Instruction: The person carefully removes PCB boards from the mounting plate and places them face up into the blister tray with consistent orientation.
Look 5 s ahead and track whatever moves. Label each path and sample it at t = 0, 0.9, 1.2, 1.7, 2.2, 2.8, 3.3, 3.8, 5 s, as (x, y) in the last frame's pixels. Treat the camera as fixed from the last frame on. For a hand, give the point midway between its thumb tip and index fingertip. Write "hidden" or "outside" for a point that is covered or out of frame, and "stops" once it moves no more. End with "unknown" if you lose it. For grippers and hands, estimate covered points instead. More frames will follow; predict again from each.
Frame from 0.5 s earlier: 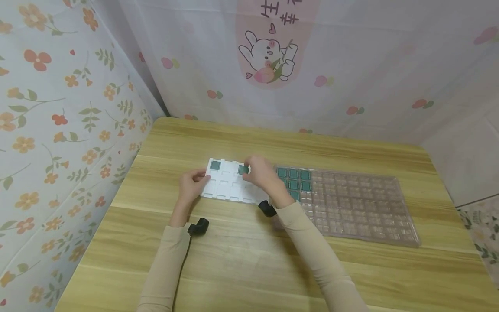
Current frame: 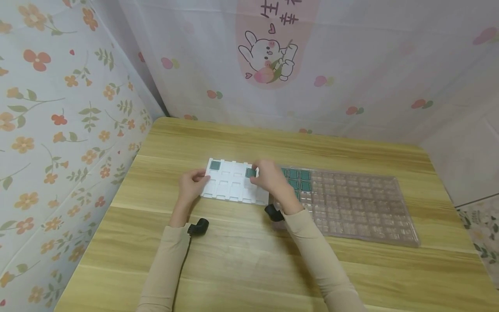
green square PCB board: (251, 172) (266, 180) (271, 181) (283, 184) (295, 189) (305, 195) stops
right hand: (254, 175) (270, 181) (274, 183) (287, 185) (300, 191) (310, 196) stops

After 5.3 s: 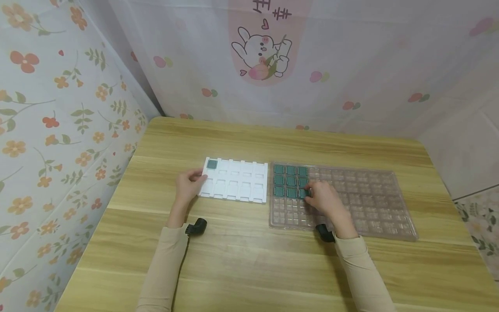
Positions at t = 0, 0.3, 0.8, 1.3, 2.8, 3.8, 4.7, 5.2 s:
right hand: (309, 194) (309, 194) (309, 194) (309, 194) (295, 186) (275, 181) (259, 176) (252, 175)

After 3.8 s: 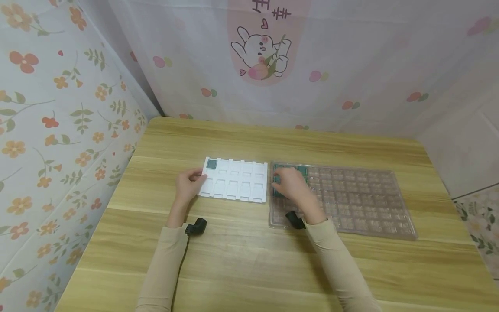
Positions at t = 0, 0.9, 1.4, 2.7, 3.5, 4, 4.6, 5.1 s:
right hand: (275, 180) (259, 175) (252, 175) (235, 173) (223, 165) (219, 162) (216, 161) (214, 162)

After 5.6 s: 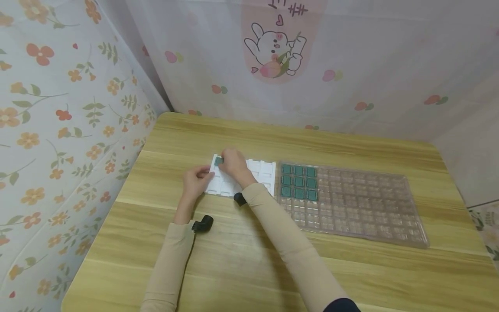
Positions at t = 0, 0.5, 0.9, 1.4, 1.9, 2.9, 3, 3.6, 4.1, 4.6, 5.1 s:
green square PCB board: (219, 161) (219, 162) (220, 161) (224, 162) (230, 163) (245, 168) (247, 169) (259, 172) (270, 175) (283, 182) (292, 190)
right hand: (224, 164) (223, 164) (224, 164) (227, 163) (233, 163) (248, 169) (250, 169) (263, 174) (274, 177) (287, 184) (296, 192)

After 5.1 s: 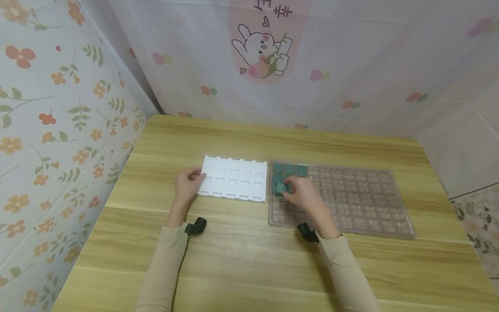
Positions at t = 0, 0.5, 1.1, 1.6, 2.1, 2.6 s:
green square PCB board: (283, 188) (290, 195) (292, 202) stops
right hand: (287, 190) (293, 197) (297, 206) stops

